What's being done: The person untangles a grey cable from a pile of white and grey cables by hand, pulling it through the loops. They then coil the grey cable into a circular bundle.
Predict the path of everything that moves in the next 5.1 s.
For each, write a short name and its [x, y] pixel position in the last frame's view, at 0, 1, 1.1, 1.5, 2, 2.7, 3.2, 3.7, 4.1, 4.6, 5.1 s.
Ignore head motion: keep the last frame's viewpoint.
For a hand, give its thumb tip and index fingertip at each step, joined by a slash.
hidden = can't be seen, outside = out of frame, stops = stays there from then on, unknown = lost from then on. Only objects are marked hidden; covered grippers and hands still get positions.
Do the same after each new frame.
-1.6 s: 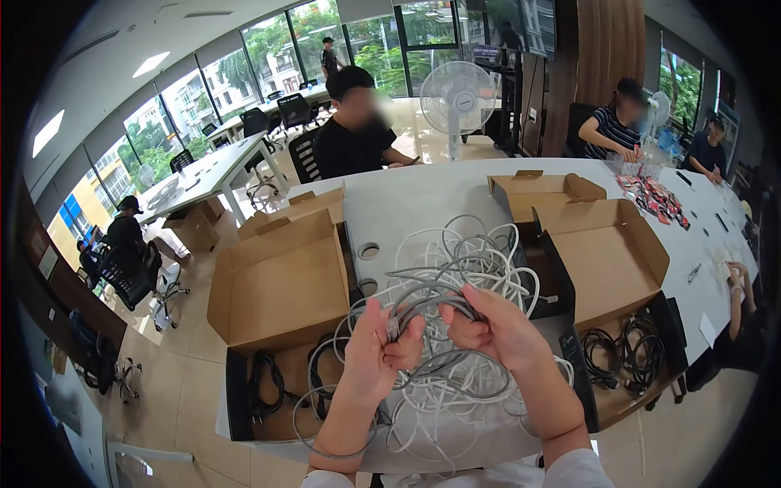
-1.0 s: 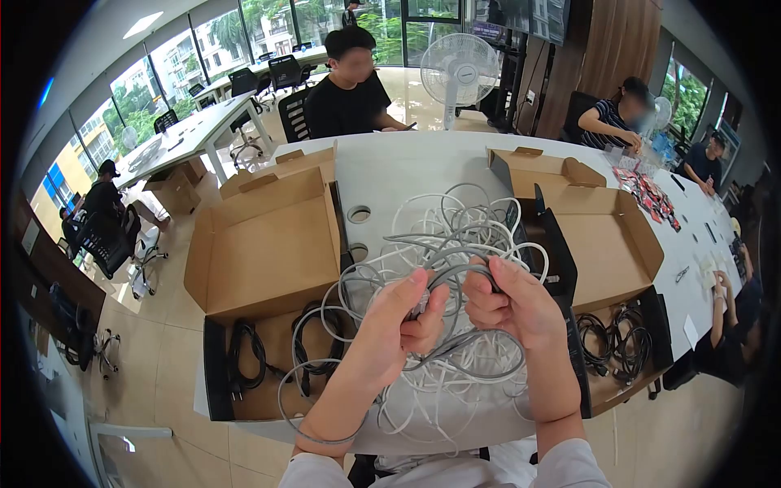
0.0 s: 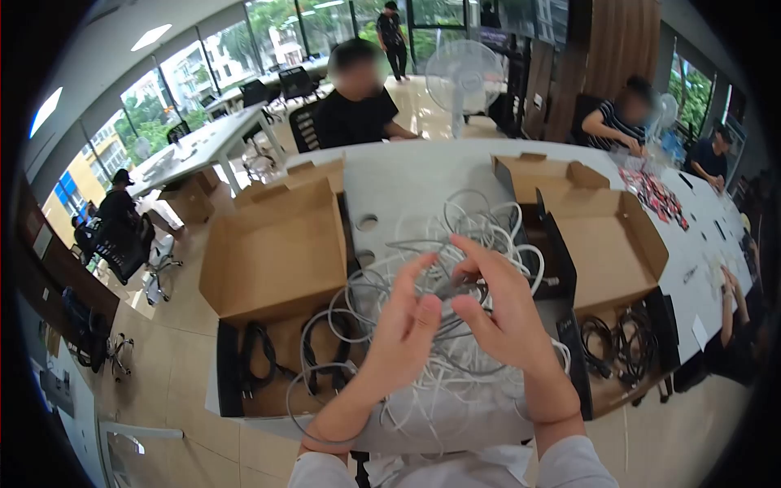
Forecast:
grey network cable: [449, 305] [512, 255] [531, 251] [544, 237] [560, 238] [465, 284] [440, 292] [441, 300] [424, 315] [437, 292] [436, 284]
left hand: [436, 296]/[429, 262] [462, 318]/[463, 258] [465, 332]/[481, 278] [461, 405]/[481, 335] [449, 351]/[433, 295] [443, 346]/[440, 335] [380, 302]/[375, 295] [364, 263]/[358, 255] [359, 270]/[368, 258] [390, 296]/[383, 280] [424, 290]/[398, 275]
right hand: [454, 304]/[458, 246] [585, 215]/[573, 206] [607, 209]/[593, 198] [626, 209]/[608, 194] [652, 219]/[638, 202] [487, 248]/[482, 225] [438, 252]/[438, 243] [458, 315]/[445, 314] [437, 272]/[420, 282] [452, 237]/[430, 247] [445, 238]/[430, 247]

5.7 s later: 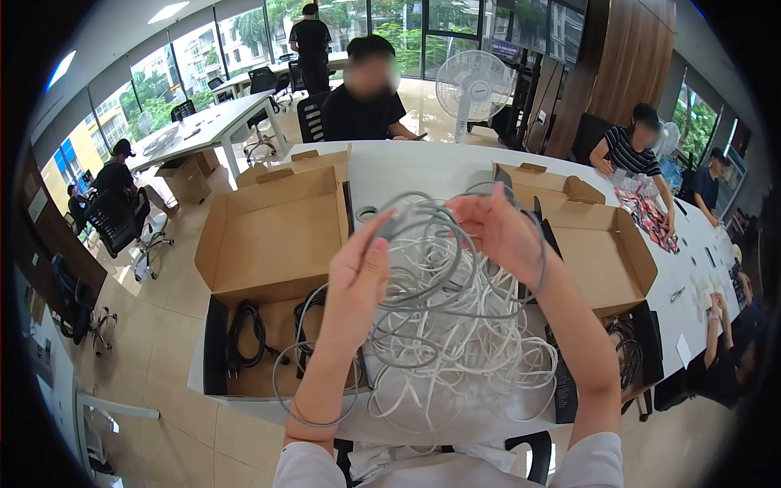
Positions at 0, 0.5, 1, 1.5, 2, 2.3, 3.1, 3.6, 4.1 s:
grey network cable: [417, 256] [313, 235] [301, 233] [380, 297] [412, 284] [436, 274] [486, 237] [454, 245] [422, 258]
left hand: [382, 237]/[395, 221] [230, 233]/[251, 233] [232, 236]/[254, 245] [375, 279]/[385, 276] [399, 274]/[363, 217] [376, 259]/[333, 201] [372, 251]/[376, 242] [331, 225]/[338, 213] [291, 237]/[299, 215]
right hand: [495, 183]/[451, 207] [541, 181]/[520, 191] [551, 183]/[548, 181] [376, 306]/[348, 244] [410, 299]/[382, 241] [458, 241]/[445, 212] [564, 193]/[549, 180] [507, 232]/[503, 219] [459, 272]/[446, 251]

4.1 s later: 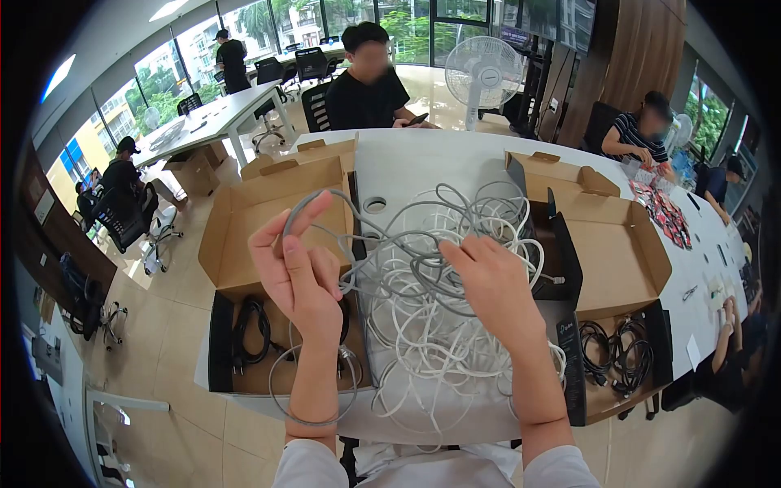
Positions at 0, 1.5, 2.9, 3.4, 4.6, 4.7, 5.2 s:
grey network cable: [427, 259] [452, 255] [450, 287] [356, 238] [327, 231] [332, 230] [441, 310]
left hand: [283, 240]/[291, 215] [402, 275]/[404, 211] [407, 268]/[422, 284] [281, 219]/[301, 229] [265, 248]/[291, 252] [272, 248]/[298, 250] [446, 312]/[444, 302]
right hand: [468, 271]/[454, 249] [481, 233]/[511, 181] [480, 274]/[459, 228] [500, 268]/[504, 210] [513, 259]/[530, 260] [522, 248]/[536, 248] [438, 329]/[435, 259]

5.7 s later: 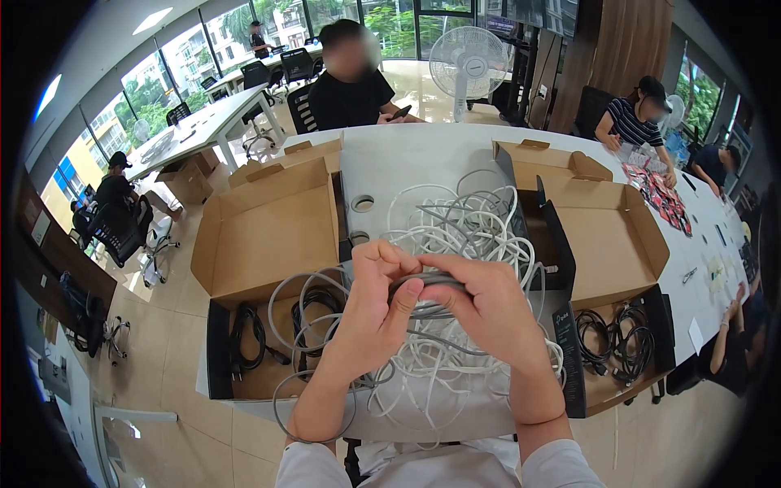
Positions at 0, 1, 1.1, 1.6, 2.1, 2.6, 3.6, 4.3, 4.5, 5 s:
grey network cable: [425, 293] [519, 231] [518, 231] [524, 237] [532, 231] [447, 296] [447, 272] [438, 273] [442, 285] [451, 293]
left hand: [418, 285]/[402, 247] [324, 255]/[328, 259] [328, 266]/[336, 265] [441, 370]/[428, 352] [449, 353]/[438, 292] [441, 327]/[434, 304] [378, 258]/[405, 292] [426, 280]/[438, 291] [438, 292]/[448, 303] [421, 272]/[434, 290]
right hand: [427, 294]/[430, 264] [597, 197]/[581, 200] [598, 197]/[580, 201] [614, 202]/[588, 207] [624, 206]/[595, 209] [466, 299]/[475, 273] [490, 231]/[458, 252] [478, 245]/[477, 203] [458, 273]/[445, 225] [474, 239]/[449, 251]

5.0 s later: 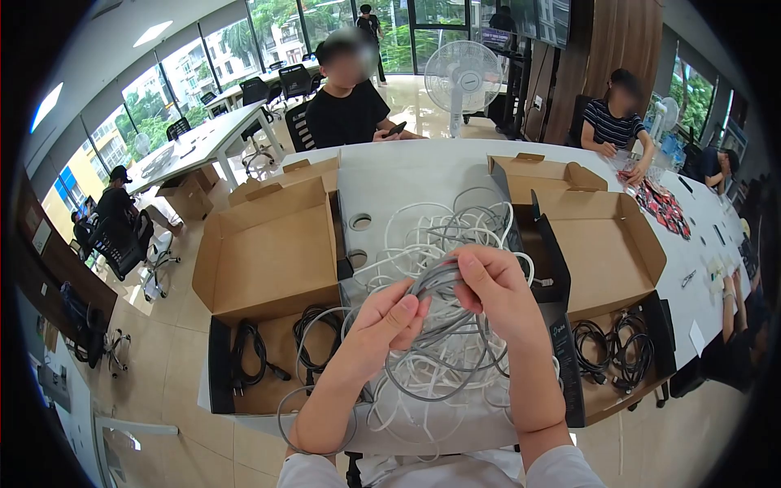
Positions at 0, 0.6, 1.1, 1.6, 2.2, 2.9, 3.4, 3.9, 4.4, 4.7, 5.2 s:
grey network cable: [442, 311] [446, 279] [409, 267] [409, 287] [394, 286] [364, 287] [365, 290] [357, 295] [362, 279] [377, 260] [325, 262]
left hand: [413, 292]/[426, 308] [431, 298]/[437, 275] [345, 274]/[380, 274] [351, 264]/[384, 281] [316, 256]/[354, 263] [296, 253]/[330, 249] [299, 254]/[324, 252] [296, 251]/[325, 248] [273, 267]/[352, 238] [370, 279]/[381, 303] [265, 257]/[278, 276]
right hand: [463, 259]/[440, 270] [495, 228]/[475, 247] [472, 239]/[454, 261] [467, 268]/[466, 211] [454, 300]/[424, 276] [410, 328]/[395, 300] [380, 348]/[392, 331] [369, 366]/[378, 332] [390, 334]/[399, 320] [381, 324]/[388, 302] [407, 296]/[411, 282]

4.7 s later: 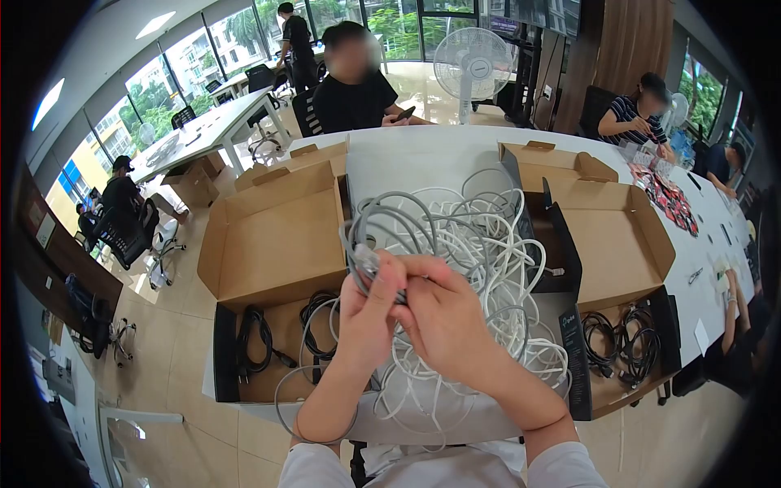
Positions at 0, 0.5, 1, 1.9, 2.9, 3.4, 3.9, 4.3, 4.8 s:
grey network cable: [390, 244] [336, 246] [312, 245] [372, 249] [424, 272] [424, 271] [427, 281] [467, 247] [488, 240]
left hand: [384, 263]/[394, 288] [273, 240]/[287, 260] [241, 249]/[249, 276] [312, 245]/[318, 277] [396, 266]/[415, 255] [396, 263]/[415, 253] [413, 283]/[429, 279] [432, 284]/[410, 226] [409, 323]/[349, 201]
right hand: [394, 311]/[402, 288] [421, 281]/[427, 267] [426, 291]/[444, 269] [459, 233]/[401, 250] [485, 247]/[427, 264] [458, 253]/[438, 283] [432, 294]/[437, 319] [489, 236]/[485, 263] [525, 224]/[511, 259]

